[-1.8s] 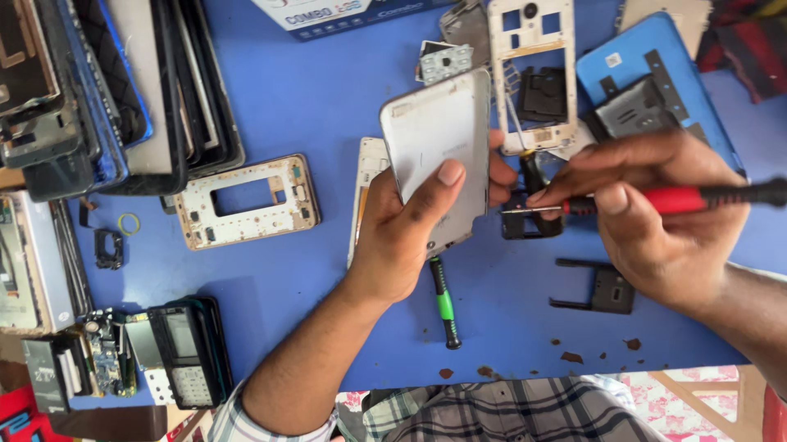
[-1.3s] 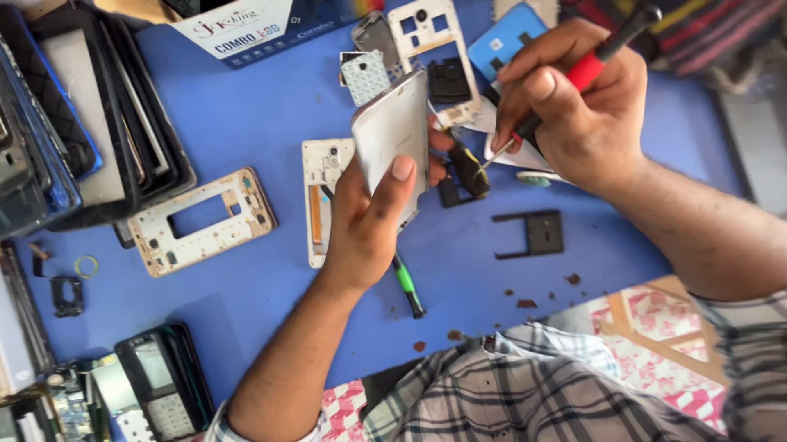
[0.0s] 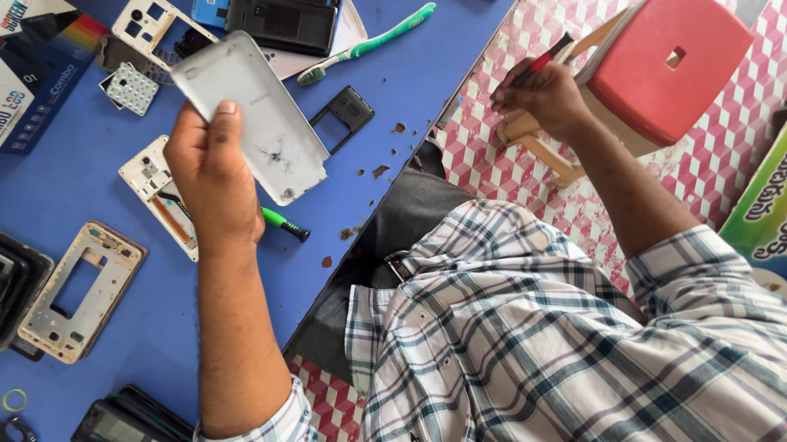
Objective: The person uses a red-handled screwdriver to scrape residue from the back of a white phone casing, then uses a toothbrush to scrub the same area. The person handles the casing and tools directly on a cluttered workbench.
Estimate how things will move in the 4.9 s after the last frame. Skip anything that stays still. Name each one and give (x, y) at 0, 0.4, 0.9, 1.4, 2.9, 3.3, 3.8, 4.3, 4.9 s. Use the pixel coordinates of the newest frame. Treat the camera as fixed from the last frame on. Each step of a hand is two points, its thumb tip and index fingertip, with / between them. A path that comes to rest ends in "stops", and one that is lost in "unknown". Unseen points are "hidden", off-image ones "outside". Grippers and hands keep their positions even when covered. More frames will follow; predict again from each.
white phone back casing: (252, 117) (239, 112) (221, 115) (221, 105) (236, 155) (202, 151) (227, 159) (235, 171) (211, 164)
red-handled screwdriver: (537, 64) (568, 43) (609, 23) (607, 21) (586, 33) (584, 25) (598, 22) (476, 47) (275, 89)
left hand: (227, 105)/(241, 97) (206, 103)/(220, 90) (189, 109)/(203, 92) (191, 98)/(209, 91) (192, 142)/(221, 148) (171, 160)/(198, 156) (190, 150)/(216, 155) (198, 162)/(220, 190) (191, 167)/(221, 165)
right hand: (501, 90)/(501, 90) (533, 53)/(531, 58) (568, 30)/(561, 34) (578, 25)/(568, 37) (558, 45)/(552, 56) (562, 32)/(549, 43) (568, 31)/(563, 20) unknown

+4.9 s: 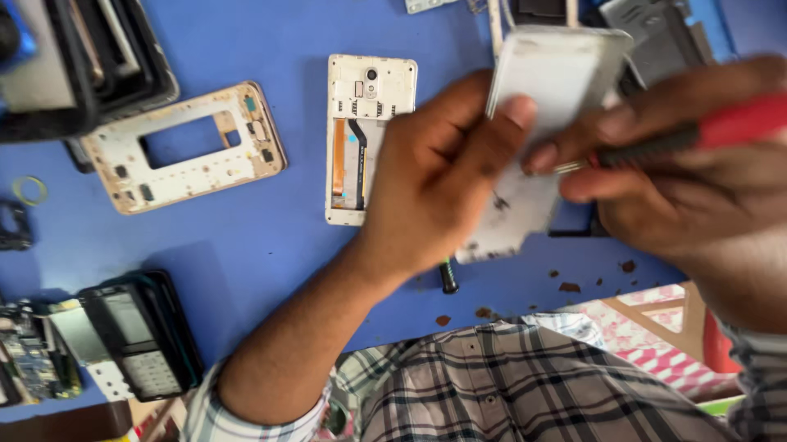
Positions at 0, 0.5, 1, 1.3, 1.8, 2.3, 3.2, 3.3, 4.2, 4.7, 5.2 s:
white phone back casing: (541, 133) (542, 85) (535, 93) (534, 92) (533, 92) (537, 90) (531, 88) (537, 93) (534, 90) (537, 87) (545, 77)
red-handled screwdriver: (738, 123) (679, 180) (656, 161) (657, 168) (658, 187) (660, 179) (639, 140) (648, 146) (640, 106) (651, 86) (655, 130)
left hand: (520, 118)/(538, 135) (493, 73)/(507, 160) (478, 71)/(475, 165) (479, 65)/(483, 159) (481, 61)/(489, 157) (487, 58)/(488, 164) (486, 67)/(501, 154) (487, 70)/(496, 161) (486, 70)/(488, 161) (490, 67)/(488, 160) (497, 46)/(545, 95)
right hand: (583, 162)/(621, 128) (579, 207)/(541, 215) (564, 187)/(537, 173) (559, 178)/(525, 199) (573, 188)/(537, 209) (563, 183)/(534, 210) (548, 184)/(541, 149) (543, 187)/(538, 152) (532, 149)/(564, 97) (540, 147)/(570, 91) (554, 191)/(570, 128)

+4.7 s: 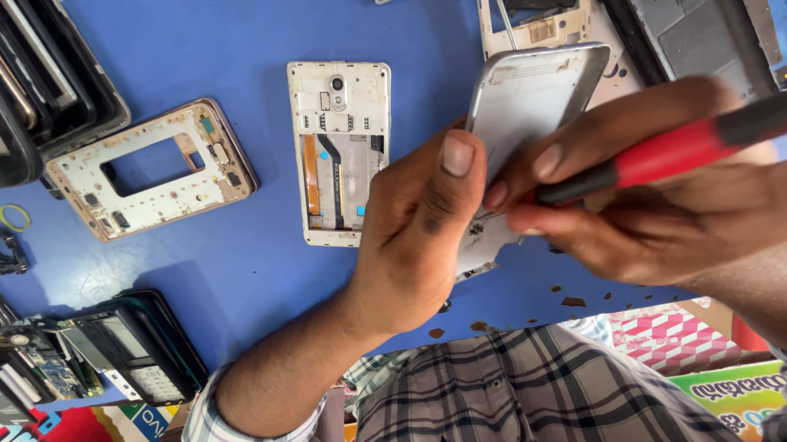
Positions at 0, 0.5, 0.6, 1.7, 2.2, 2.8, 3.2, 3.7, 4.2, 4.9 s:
white phone back casing: (516, 150) (519, 153) (522, 153) (527, 167) (518, 165) (521, 166) (516, 169) (525, 173) (524, 178) (517, 175)
red-handled screwdriver: (664, 153) (671, 193) (669, 193) (665, 200) (661, 195) (667, 191) (654, 198) (658, 201) (660, 215) (651, 201)
left hand: (452, 139)/(463, 222) (446, 138)/(528, 154) (446, 138)/(543, 142) (449, 143)/(465, 220) (440, 133)/(487, 200) (445, 140)/(463, 215) (440, 142)/(474, 213) (448, 149)/(482, 220) (449, 139)/(502, 209) (442, 143)/(482, 212)
right hand: (526, 206)/(559, 154) (544, 250)/(564, 185) (544, 259)/(545, 199) (571, 240)/(552, 202) (628, 229)/(565, 198) (547, 246)/(575, 197) (668, 220)/(577, 207) (567, 268)/(556, 233) (564, 259)/(559, 213) (642, 235)/(575, 210)

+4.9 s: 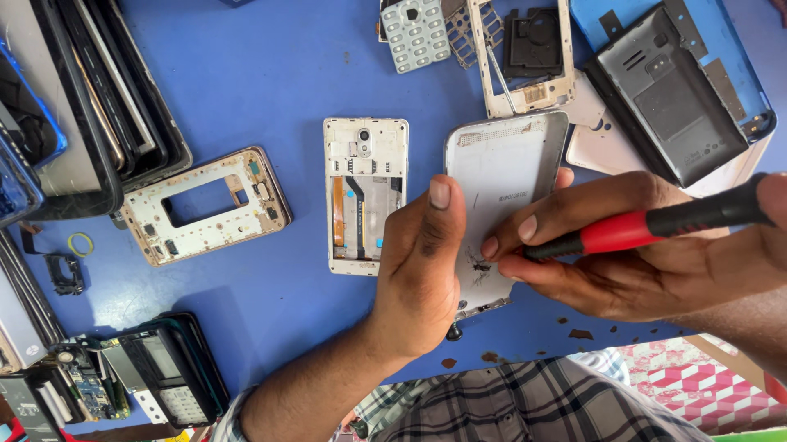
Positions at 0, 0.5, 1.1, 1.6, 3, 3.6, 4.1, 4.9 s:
red-handled screwdriver: (615, 232) (608, 213) (602, 199) (605, 195) (607, 215) (598, 215) (612, 215) (606, 200)
left hand: (435, 184)/(472, 238) (433, 174)/(468, 233) (431, 172)/(457, 231) (439, 174)/(455, 235) (443, 183)/(459, 244) stops
right hand: (607, 260)/(555, 239) (557, 256)/(533, 216) (554, 242)/(556, 199) (554, 237)/(545, 208) (606, 239)/(528, 220) (545, 254)/(548, 209) (591, 245)/(562, 222) (634, 197)/(528, 228)

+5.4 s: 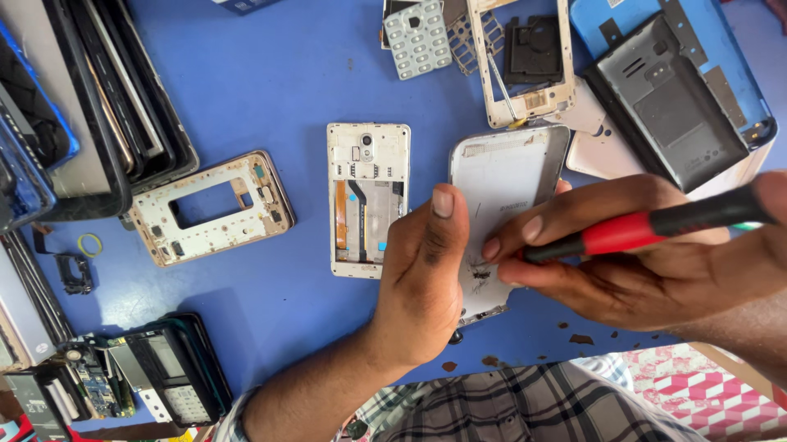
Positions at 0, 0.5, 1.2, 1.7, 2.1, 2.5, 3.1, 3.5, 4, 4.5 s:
white phone back casing: (498, 219) (496, 226) (496, 230) (487, 232) (486, 229) (490, 229) (490, 229) (487, 232) (456, 223) (421, 238)
red-handled screwdriver: (617, 233) (618, 281) (628, 261) (624, 232) (613, 233) (607, 236) (603, 240) (612, 242) (692, 157) (625, 233)
left hand: (439, 192)/(482, 243) (431, 202)/(529, 180) (425, 210)/(536, 192) (420, 208)/(524, 189) (420, 203)/(510, 200) (423, 206)/(505, 202) (420, 206)/(500, 200) (417, 209)/(508, 195) (363, 217)/(488, 186) (300, 247)/(462, 182)
right hand: (639, 261)/(552, 250) (677, 274)/(548, 257) (561, 315)/(568, 257) (695, 214)/(546, 264) (720, 186)/(555, 242) (664, 207)/(536, 232) (718, 172)/(549, 245) (653, 269)/(531, 267) (603, 223)/(597, 225) (547, 262)/(572, 248)

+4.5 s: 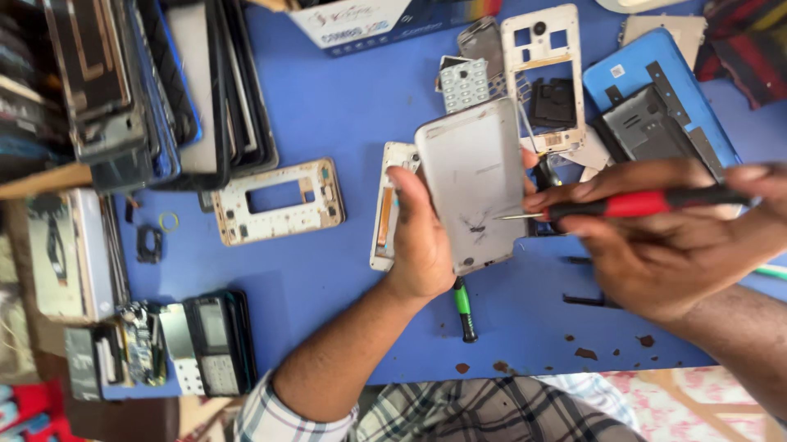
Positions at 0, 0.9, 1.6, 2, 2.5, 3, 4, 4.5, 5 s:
white phone back casing: (475, 184) (498, 193) (400, 198) (393, 186) (397, 180) (405, 171) (403, 169) (405, 169) (410, 170)
red-handled screwdriver: (633, 204) hidden (511, 287) (534, 272) (533, 256) (536, 254) (536, 255) (545, 244) (536, 250)
left hand: (388, 171)/(510, 153) (470, 134)/(489, 124) (322, 201)/(425, 162) (300, 201)/(426, 155) (313, 194)/(430, 142) (312, 190)/(438, 142) (306, 187)/(428, 134) (306, 173)/(423, 130) (312, 173)/(429, 132)
right hand: (569, 226)/(591, 217) (424, 268)/(435, 256) (495, 280)/(501, 277) (530, 264)/(499, 255) (529, 254)/(492, 240) (531, 245)/(501, 235) (532, 245)/(501, 229) (538, 241)/(517, 219) (527, 250)/(506, 226)

